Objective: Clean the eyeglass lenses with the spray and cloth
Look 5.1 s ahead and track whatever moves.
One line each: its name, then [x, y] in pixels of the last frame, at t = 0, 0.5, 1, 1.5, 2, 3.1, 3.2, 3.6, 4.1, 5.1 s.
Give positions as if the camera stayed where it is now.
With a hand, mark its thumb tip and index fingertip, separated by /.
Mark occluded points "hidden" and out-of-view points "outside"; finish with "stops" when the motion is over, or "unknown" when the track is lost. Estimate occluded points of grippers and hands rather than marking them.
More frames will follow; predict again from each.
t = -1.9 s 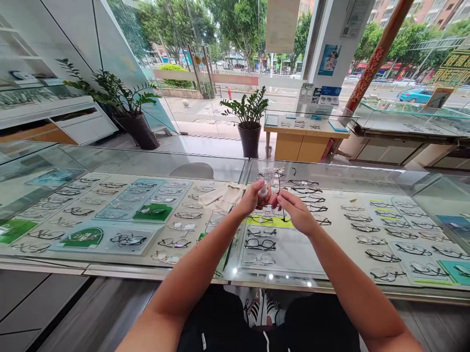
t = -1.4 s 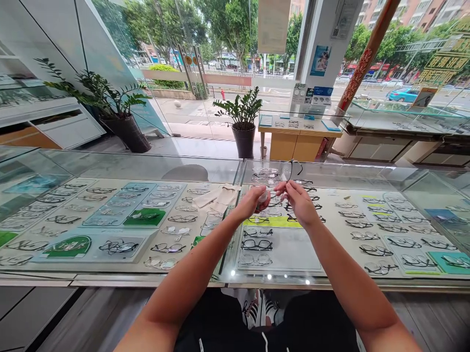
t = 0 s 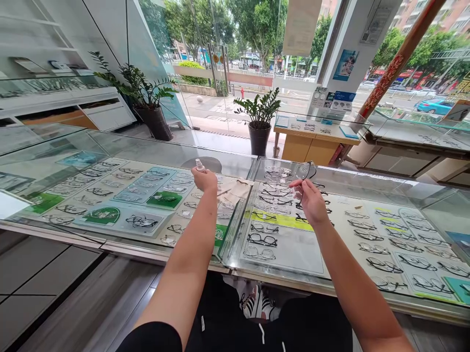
beige cleaning cloth: [233, 191] [237, 191] [239, 189] [263, 177] [281, 179] [289, 190] [289, 192] [283, 184] stops
black half-rim eyeglasses: [305, 174] [305, 175] [305, 175] [301, 177] [293, 183] [283, 193] [282, 192] [288, 186] stops
left hand: [207, 171]/[199, 167] [232, 177]/[229, 174] [238, 176]/[230, 176] [259, 174]/[262, 167] [272, 183]/[282, 176] [286, 180]/[282, 189] [282, 176]/[281, 192] [287, 189]/[286, 184] [282, 177]/[282, 190] [282, 177]/[282, 190]
right hand: [302, 181]/[294, 187] [301, 182]/[294, 188] [299, 182]/[291, 189] [298, 183]/[289, 190] [289, 189]/[282, 199] [282, 196]/[277, 208] [281, 196]/[277, 209] [289, 190]/[283, 200] [288, 193]/[282, 203] [287, 194]/[281, 202]

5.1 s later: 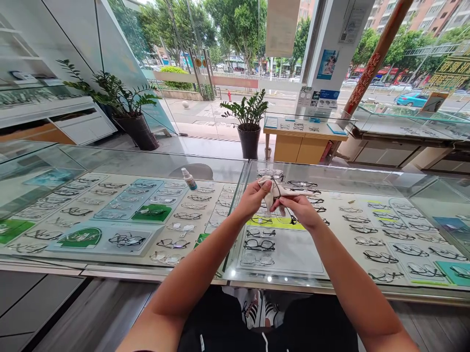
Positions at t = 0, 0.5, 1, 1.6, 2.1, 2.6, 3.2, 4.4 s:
beige cleaning cloth: [272, 191] [273, 193] [272, 192] [275, 191] [271, 189] [282, 209] stops
black half-rim eyeglasses: [278, 192] [278, 193] [276, 193] [281, 190] [282, 189] [297, 182] [291, 185] [290, 185]
left hand: [273, 181]/[274, 194] [272, 182]/[274, 193] [271, 181]/[272, 194] [276, 187]/[275, 190] [268, 176]/[272, 186] [288, 196]/[288, 203] [288, 197]/[287, 203] [284, 192]/[284, 202]
right hand: [279, 198]/[275, 207] [278, 200]/[274, 205] [277, 199]/[272, 204] [280, 194]/[275, 201] [284, 192]/[283, 200] [296, 184]/[294, 190] [287, 189]/[285, 193] [288, 188]/[286, 191]

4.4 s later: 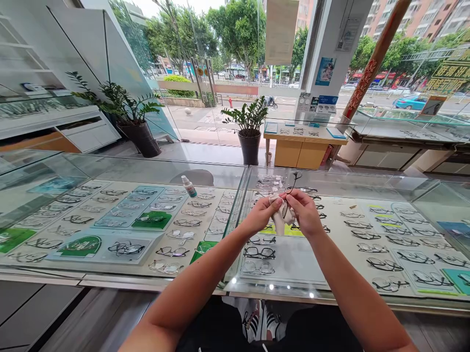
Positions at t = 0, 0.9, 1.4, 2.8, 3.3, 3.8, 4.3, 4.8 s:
beige cleaning cloth: [280, 216] [279, 215] [278, 214] [279, 214] [281, 213] [264, 196] [228, 190] [221, 189]
black half-rim eyeglasses: [289, 193] [290, 190] [290, 190] [291, 190] [290, 190] [305, 188] [293, 196] [288, 198]
left hand: [283, 200]/[284, 209] [286, 205]/[285, 205] [286, 204]/[284, 206] [287, 206]/[285, 206] [288, 209]/[286, 207] [254, 178]/[257, 189] [227, 176]/[218, 177] [289, 220]/[274, 178]
right hand: [287, 196]/[285, 199] [285, 197]/[283, 198] [285, 197]/[283, 199] [286, 196]/[283, 198] [287, 195]/[285, 199] [309, 185]/[306, 189] [300, 194]/[299, 202] [297, 199]/[297, 208]

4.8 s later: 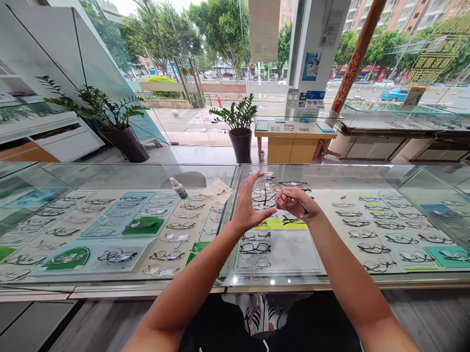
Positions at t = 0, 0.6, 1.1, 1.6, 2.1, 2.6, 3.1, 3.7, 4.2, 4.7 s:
black half-rim eyeglasses: [275, 192] [271, 191] [268, 170] [265, 115] [270, 121] [276, 117] [277, 118] [278, 119] [279, 117] [284, 117]
left hand: [277, 212]/[261, 173] [276, 202]/[267, 182] [262, 173]/[248, 153] [263, 128]/[215, 97] [265, 129]/[229, 107] [268, 132]/[238, 104] [271, 132]/[240, 105] [272, 132]/[243, 104] [270, 132]/[243, 105] [270, 132]/[250, 109]
right hand: [284, 192]/[285, 200] [280, 196]/[281, 203] [299, 156]/[286, 170] [286, 150]/[321, 101] [288, 137]/[309, 111] [299, 135]/[315, 105] [300, 136]/[313, 108] [301, 135]/[311, 110] [301, 134]/[314, 110] [303, 134]/[322, 104]

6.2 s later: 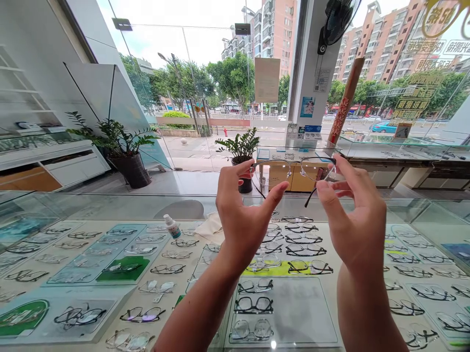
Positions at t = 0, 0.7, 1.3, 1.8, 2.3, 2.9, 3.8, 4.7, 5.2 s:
black half-rim eyeglasses: [294, 166] [294, 168] [292, 171] [293, 162] [290, 165] [281, 165] [290, 172] [286, 178] [290, 174]
left hand: [285, 182]/[257, 164] [287, 184]/[256, 164] [286, 184]/[255, 165] [276, 179]/[258, 151] [279, 175]/[260, 155] [270, 178]/[233, 151] [279, 180]/[253, 151] [293, 197]/[269, 148] [282, 194]/[261, 164]
right hand: [319, 185]/[330, 155] [318, 185]/[326, 157] [317, 183]/[323, 157] [310, 184]/[332, 150] [307, 186]/[327, 148] [316, 185]/[331, 149] [340, 181]/[317, 161] [303, 191]/[300, 196] [306, 186]/[302, 190]

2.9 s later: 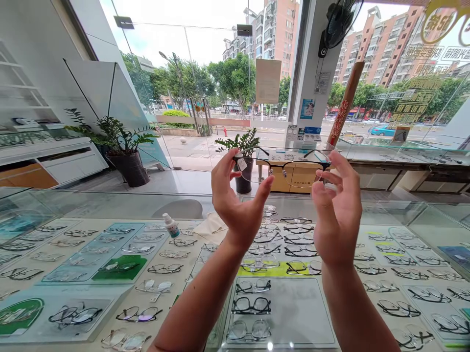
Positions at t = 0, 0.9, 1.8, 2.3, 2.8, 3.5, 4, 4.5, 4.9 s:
black half-rim eyeglasses: [281, 165] [290, 173] [286, 178] [290, 174] [292, 175] [294, 191] [302, 207] [298, 206] [297, 210]
left hand: [270, 178]/[234, 151] [279, 180]/[254, 151] [292, 197]/[270, 149] [282, 194]/[262, 164] [296, 186]/[295, 191] [293, 193]/[290, 198] [296, 210]/[294, 213] [294, 204]/[291, 206] [298, 209]/[297, 208]
right hand: [315, 186]/[331, 151] [339, 182]/[317, 162] [302, 191]/[299, 196] [305, 187]/[301, 190] [299, 187]/[294, 189] [331, 186]/[332, 183] [344, 203]/[350, 215] [331, 213]/[340, 214] [332, 214]/[340, 215]

